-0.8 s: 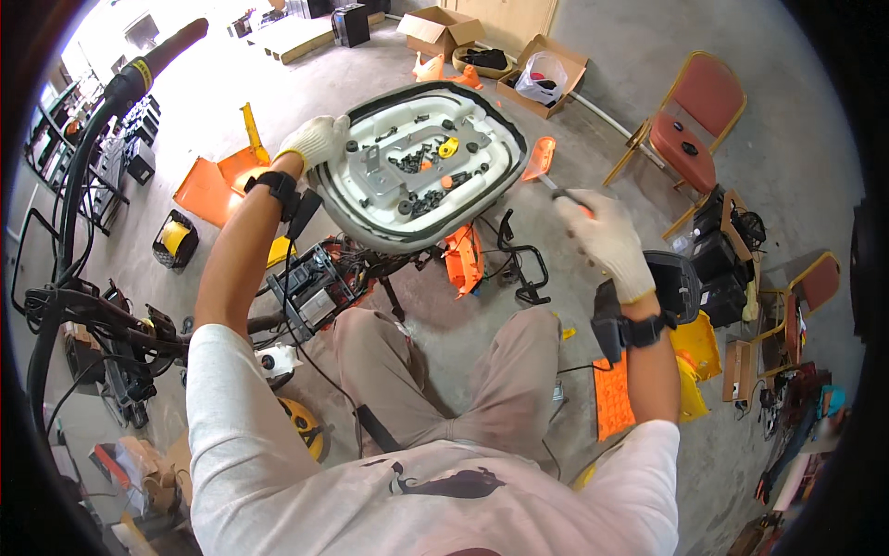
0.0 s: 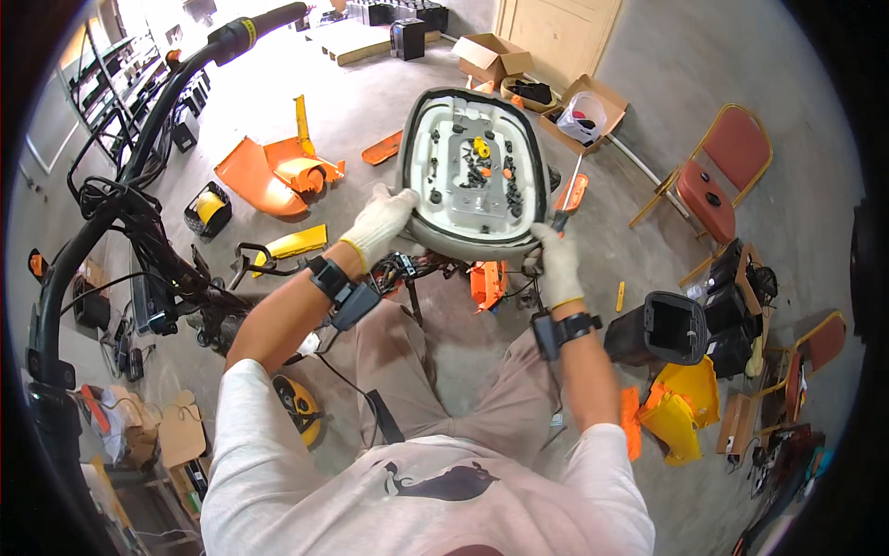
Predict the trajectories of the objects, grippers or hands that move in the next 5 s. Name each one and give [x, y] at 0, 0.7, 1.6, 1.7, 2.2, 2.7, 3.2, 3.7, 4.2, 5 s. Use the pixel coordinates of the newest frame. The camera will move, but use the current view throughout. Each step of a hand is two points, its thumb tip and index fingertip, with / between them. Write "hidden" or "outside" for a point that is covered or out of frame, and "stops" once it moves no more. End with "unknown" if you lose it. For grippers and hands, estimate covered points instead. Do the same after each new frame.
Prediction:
gray scooter seat with white underside: [472, 171] [480, 170] [470, 165] [471, 163] [458, 166] [457, 161] stops
black and orange screwdriver: [564, 211] [568, 188] [567, 168] [566, 165] [561, 154] [582, 185] [537, 191] [553, 192] [546, 199] [538, 205]
silver metal seat bracket: [475, 181] [482, 170] [479, 161] [479, 161] [464, 164] [462, 155] stops
left hand: [414, 196]/[403, 201] [440, 207]/[448, 212] [395, 138]/[379, 139] [399, 143]/[391, 141] [390, 163]/[387, 167] [375, 156]/[381, 161] [392, 174]/[389, 179] [386, 171]/[383, 178] [385, 169]/[387, 178] [379, 136]/[381, 143]
right hand: [534, 227]/[540, 218] [548, 206]/[550, 195] [556, 176]/[554, 184] [555, 172]/[551, 178] [546, 159]/[544, 158] [584, 205]/[580, 199] [556, 202]/[551, 185] [571, 207]/[570, 193] [558, 214]/[563, 197] [547, 211]/[542, 209]

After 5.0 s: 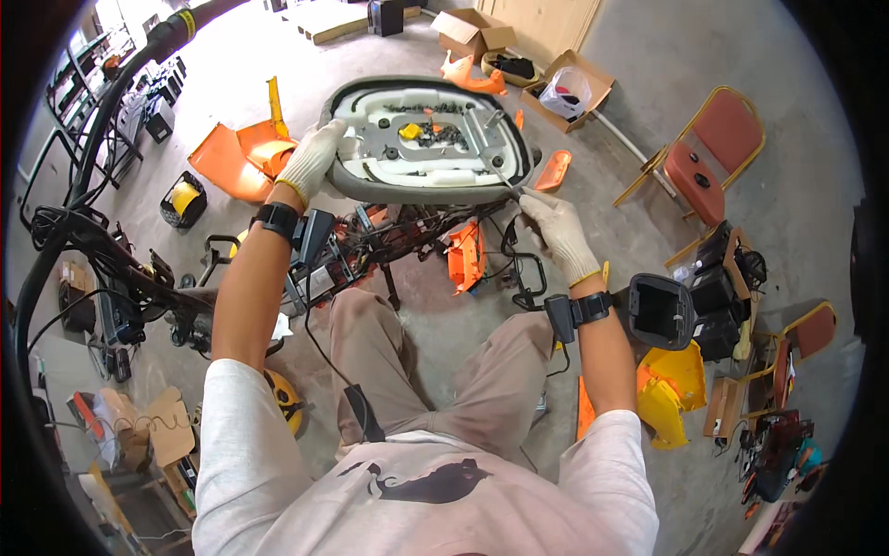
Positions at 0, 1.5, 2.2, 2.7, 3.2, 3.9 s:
gray scooter seat with white underside: [426, 139] [422, 136] [422, 132] [411, 132] [418, 150] [609, 390]
black and orange screwdriver: [515, 192] [517, 199] [548, 187] [497, 85] [690, 227] [529, 514]
silver metal seat bracket: [433, 136] [425, 132] [423, 128] [421, 124] [597, 152] [533, 467]
left hand: [343, 121]/[347, 128] [340, 123]/[350, 131] [339, 119]/[349, 129] [339, 131]/[349, 137] [336, 179]/[325, 182] [546, 357]/[552, 357]
right hand: [525, 198]/[521, 195] [541, 199]/[535, 219] [540, 179]/[534, 171] [477, 91]/[486, 102] [683, 186]/[672, 194] [548, 505]/[539, 508]

